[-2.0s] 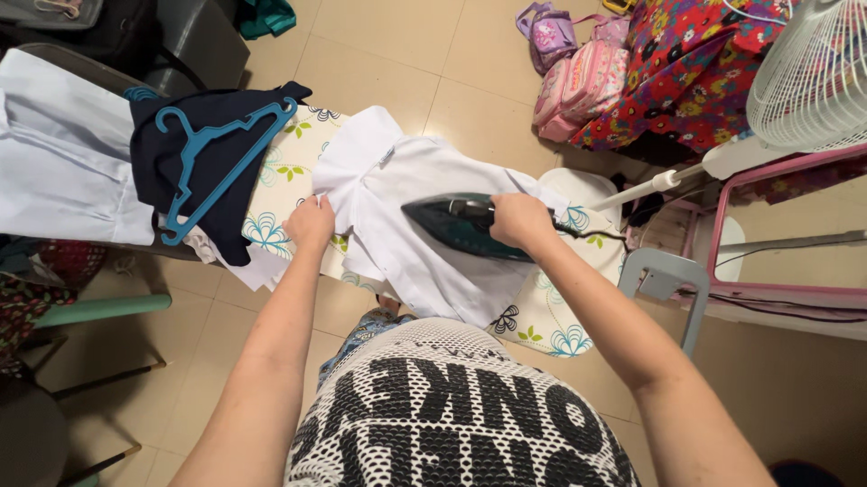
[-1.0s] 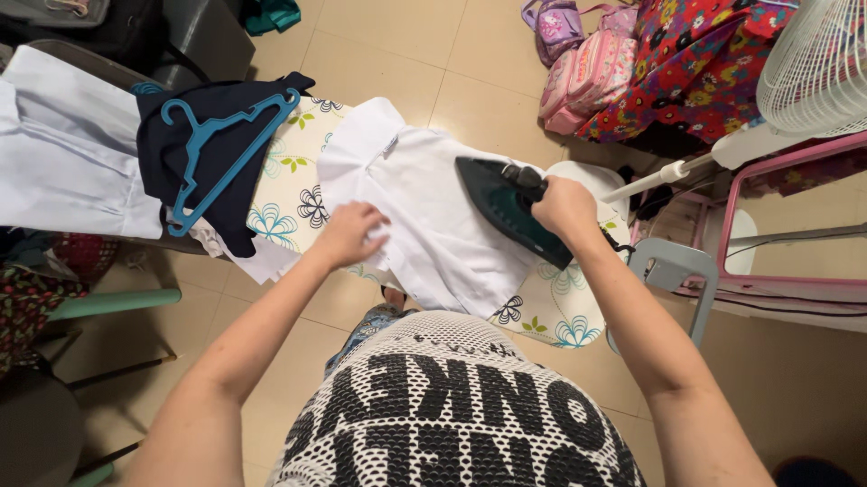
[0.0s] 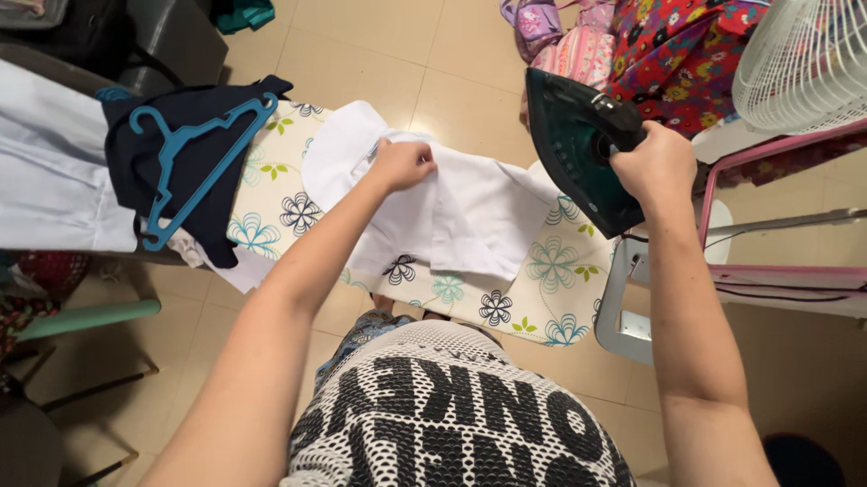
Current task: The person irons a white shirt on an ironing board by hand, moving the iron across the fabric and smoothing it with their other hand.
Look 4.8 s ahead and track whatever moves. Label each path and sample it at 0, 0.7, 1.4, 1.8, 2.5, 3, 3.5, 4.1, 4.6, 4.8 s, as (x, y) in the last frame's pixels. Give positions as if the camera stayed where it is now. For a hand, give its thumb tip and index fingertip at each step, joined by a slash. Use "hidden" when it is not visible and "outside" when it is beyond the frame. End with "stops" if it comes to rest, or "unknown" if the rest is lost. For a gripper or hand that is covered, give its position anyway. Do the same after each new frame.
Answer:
dark teal clothes iron: (588, 149) (584, 165) (564, 145) (521, 189) (473, 214) (504, 227) (513, 254) (515, 263) (506, 256) (478, 226)
white short-sleeved collared shirt: (427, 203) (435, 203) (428, 201) (411, 203) (415, 207) (421, 207) (420, 208) (407, 200) stops
left hand: (432, 168)/(426, 167) (457, 254)/(463, 247) (391, 215)/(385, 191) (334, 229)/(342, 203) (324, 133)/(319, 114) (389, 149)/(389, 143) (499, 194)/(502, 191) (517, 214)/(521, 209) (391, 128)/(388, 120) (314, 140)/(291, 125)
right hand: (616, 150)/(633, 139) (611, 167)/(627, 155) (594, 147)/(602, 130) (545, 183)/(547, 161) (502, 218)/(503, 203) (526, 235)/(526, 225) (536, 276)/(536, 263) (537, 288)/(535, 273) (527, 271)/(530, 258) (504, 239)/(508, 226)

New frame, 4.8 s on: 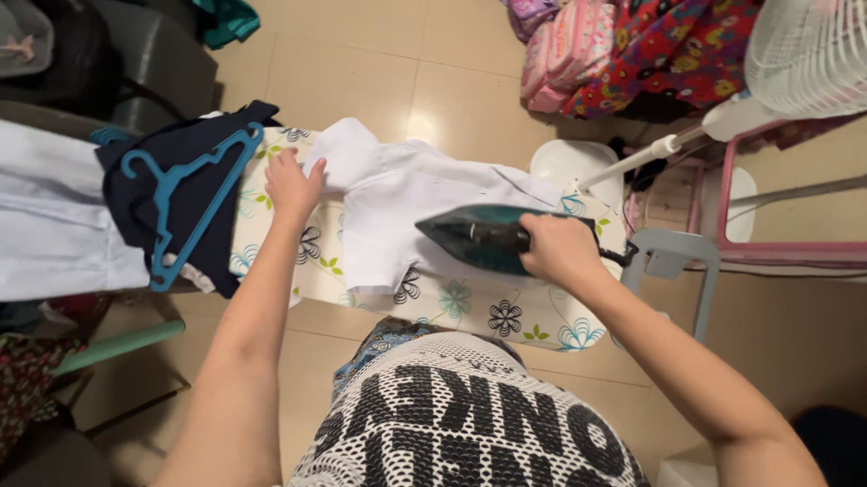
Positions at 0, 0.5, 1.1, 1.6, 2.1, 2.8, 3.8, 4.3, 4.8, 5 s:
dark teal clothes iron: (499, 238) (464, 186) (439, 219) (445, 216) (444, 229) (414, 222) stops
left hand: (326, 163)/(301, 151) (322, 162)/(309, 162) (329, 148)/(314, 156) (330, 150)/(315, 157) (318, 146)/(302, 147) (355, 271)/(344, 277) stops
right hand: (527, 250)/(529, 236) (502, 188)/(502, 177) (466, 218)/(465, 206) (469, 224)/(470, 212) (467, 233)/(468, 221) (435, 214)/(432, 203) stops

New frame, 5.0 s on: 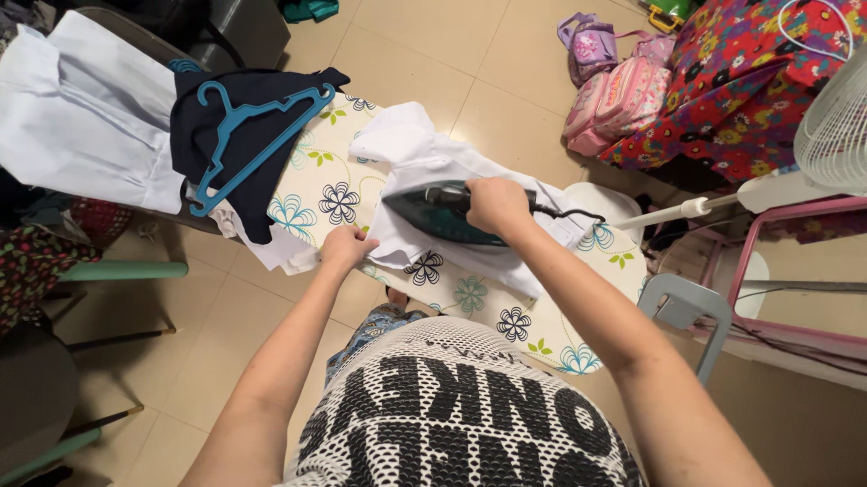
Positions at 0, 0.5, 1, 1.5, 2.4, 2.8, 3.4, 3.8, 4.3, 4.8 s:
dark teal clothes iron: (454, 211) (488, 198) (497, 223) (523, 200) (533, 230) (540, 235) (556, 249) (564, 252) (566, 248) (480, 212)
left hand: (376, 245)/(364, 244) (376, 245)/(363, 245) (386, 209)/(373, 214) (386, 206)/(377, 209) (389, 201)/(380, 204) (388, 201)/(379, 203) (386, 201)/(377, 202) (386, 200)/(376, 201) (385, 205)/(371, 206) (366, 254)/(351, 248)
right hand: (479, 206)/(476, 197) (511, 194)/(509, 182) (520, 225)/(522, 214) (551, 200)/(553, 188) (567, 239)/(555, 227) (577, 243)/(561, 230) (595, 255)/(580, 246) (600, 261)/(584, 256) (606, 248)/(592, 237) (510, 210)/(508, 199)

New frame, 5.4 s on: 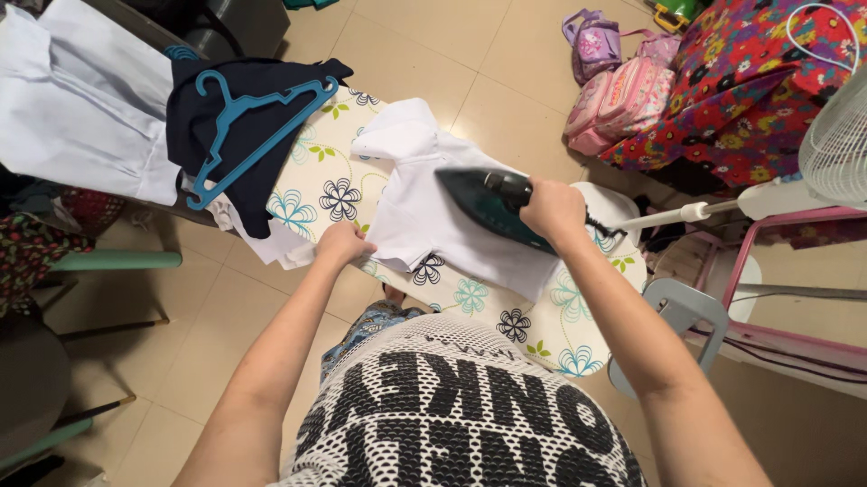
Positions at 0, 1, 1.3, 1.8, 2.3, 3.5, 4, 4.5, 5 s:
dark teal clothes iron: (504, 204) (457, 215) (459, 216) (459, 211) (466, 211) (488, 206) (492, 205) (492, 216) (502, 207)
left hand: (372, 252)/(359, 244) (371, 247)/(361, 245) (368, 253)/(369, 246) (367, 260)/(398, 253) stops
right hand: (532, 204)/(533, 191) (477, 216)/(478, 205) (479, 215)/(480, 206) (483, 213)/(483, 202) (488, 213)/(489, 202) (515, 207)/(516, 199) (520, 207)/(522, 198) (521, 217)/(519, 206) (526, 214)/(527, 204)

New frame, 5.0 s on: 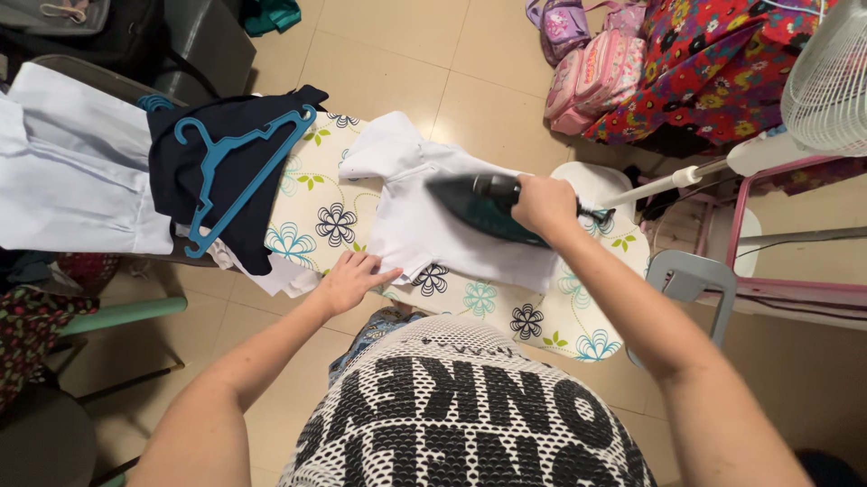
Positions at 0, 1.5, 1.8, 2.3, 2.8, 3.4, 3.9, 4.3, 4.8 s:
dark teal clothes iron: (497, 204) (513, 236) (515, 243) (531, 258) (540, 258) (545, 245) (497, 219) (528, 208) (551, 182)
left hand: (363, 280)/(400, 269) (362, 217)/(361, 209) (386, 206)/(369, 211) (384, 209)/(366, 213) (384, 208)/(366, 211) (376, 235)/(363, 239) (377, 211)/(365, 227) (376, 207)/(363, 214) (374, 202)/(362, 211)
right hand: (522, 207)/(521, 197) (546, 234)/(542, 225) (545, 248)/(543, 238) (565, 265)/(557, 254) (578, 267)/(571, 257) (579, 254)/(575, 238) (527, 220)/(529, 213) (559, 213)/(557, 200) (584, 187)/(583, 174)

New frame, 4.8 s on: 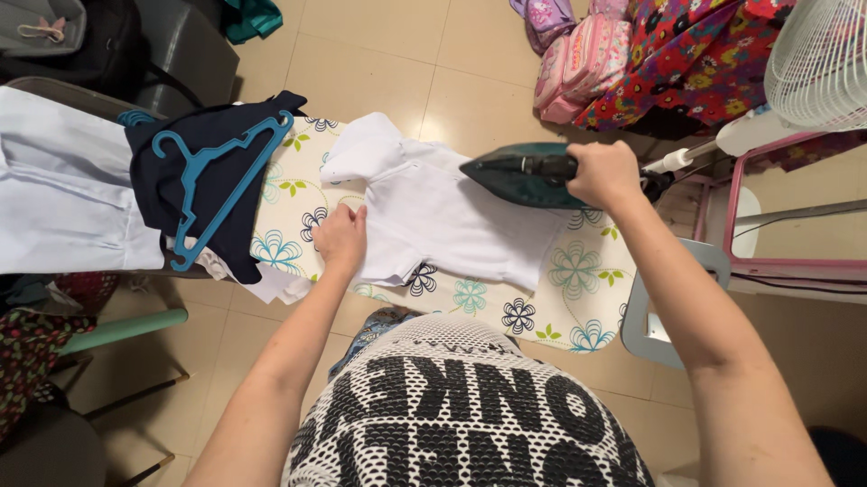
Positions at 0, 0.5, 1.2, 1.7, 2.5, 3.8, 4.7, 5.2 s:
dark teal clothes iron: (539, 176) (481, 196) (475, 200) (472, 194) (467, 204) (445, 205) (435, 209) (459, 203)
left hand: (363, 209)/(352, 219) (360, 182)/(352, 194) (361, 177)/(349, 190) (360, 175)/(349, 188) (357, 174)/(347, 185) (347, 168)/(338, 176) stops
right hand: (573, 179)/(571, 165) (508, 194)/(507, 185) (502, 194)/(500, 186) (499, 192)/(498, 182) (494, 197)/(491, 186) (469, 200)/(467, 191) (459, 206)/(456, 198) (483, 200)/(483, 191)

